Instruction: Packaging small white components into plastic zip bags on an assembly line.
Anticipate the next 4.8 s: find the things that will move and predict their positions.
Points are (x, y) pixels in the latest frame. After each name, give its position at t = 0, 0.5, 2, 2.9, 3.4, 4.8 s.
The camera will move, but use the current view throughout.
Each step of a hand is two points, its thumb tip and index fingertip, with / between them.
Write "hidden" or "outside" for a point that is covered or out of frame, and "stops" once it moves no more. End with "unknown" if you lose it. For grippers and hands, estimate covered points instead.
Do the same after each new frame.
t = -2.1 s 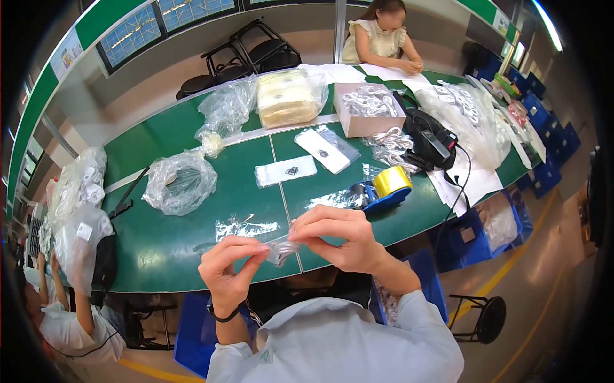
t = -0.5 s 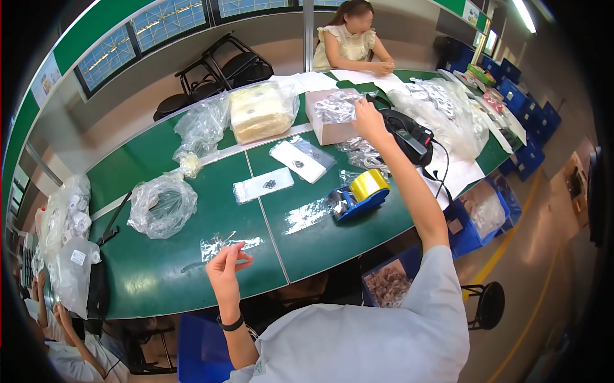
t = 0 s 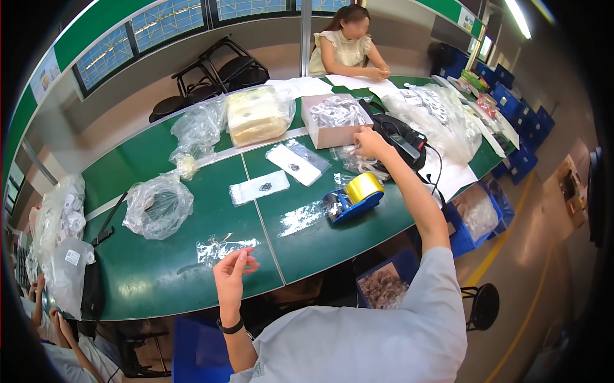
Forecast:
small clear bag with coiled white cable: (353, 151) (257, 201) (238, 254) (241, 285) (230, 293) (235, 266)
thin peel-off adhesive backing strip: hidden hidden hidden (242, 230) (214, 241) hidden
left hand: (243, 252)/(250, 250) (249, 226)/(251, 213) (243, 246)/(241, 239) (227, 277)/(228, 275) (218, 290)/(218, 286) (223, 266)/(218, 256)
right hand: (360, 149)/(359, 143) (275, 203)/(275, 194) (245, 241)/(243, 234) (240, 216)/(235, 221) (221, 240)/(221, 233) (238, 255)/(234, 253)

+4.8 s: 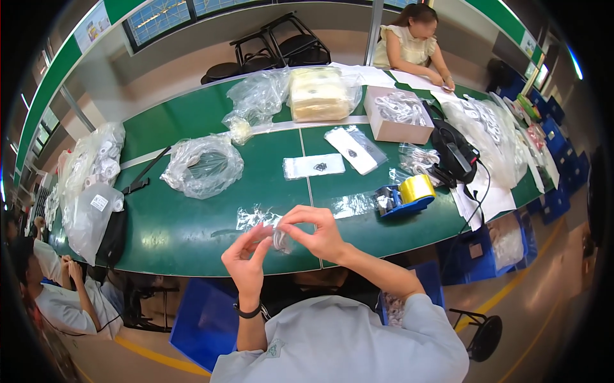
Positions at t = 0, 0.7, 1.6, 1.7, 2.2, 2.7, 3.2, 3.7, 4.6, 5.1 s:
small clear bag with coiled white cable: (279, 238) (295, 250) (306, 269) (312, 264) (322, 246) (339, 223) (405, 111) hidden hidden hidden
small clear bag with coiled white cable: hidden hidden hidden hidden hidden hidden hidden (410, 136) (303, 220) (311, 238)
left hand: (267, 236)/(264, 226) (272, 240)/(274, 232) (279, 262)/(286, 260) (280, 263)/(288, 259) (304, 243)/(293, 200) (310, 226)/(313, 218) (262, 226)/(278, 222) (269, 232)/(281, 228) (294, 210)/(298, 205) (307, 221)/(308, 216)
right hand: (285, 228)/(282, 226) (306, 227)/(299, 224) (339, 268)/(327, 263) (338, 270)/(328, 262) (335, 237)/(332, 228) (350, 208)/(348, 201) (409, 124)/(410, 119) (413, 149)/(416, 140) (306, 223)/(318, 204) (314, 220)/(310, 212)

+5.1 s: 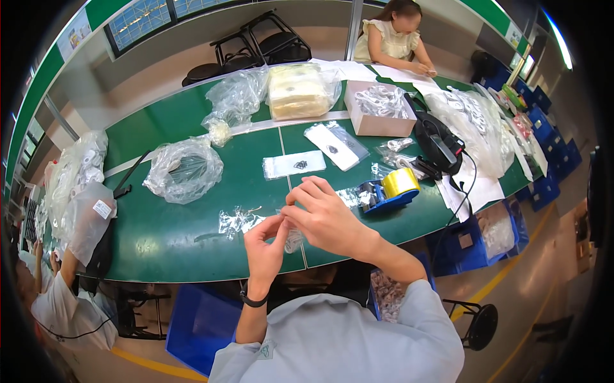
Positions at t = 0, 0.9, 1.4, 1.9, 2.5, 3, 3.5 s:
small clear bag with coiled white cable: (293, 238) (292, 256) (265, 267) (262, 269) (263, 262) (273, 254) (287, 244)
thin peel-off adhesive backing strip: hidden hidden (257, 210) (280, 216) stops
left hand: (287, 221)/(288, 216) (284, 249)/(285, 246) (251, 267)/(254, 262) (247, 267)/(251, 263) (250, 257)/(252, 251) (255, 247)/(258, 239) (267, 241)/(267, 236)
right hand: (294, 220)/(289, 213) (286, 238)/(287, 237) (259, 199)/(258, 199) (265, 249)/(255, 233) (296, 203)/(280, 198) (282, 247)/(280, 242) (297, 237)/(296, 233)

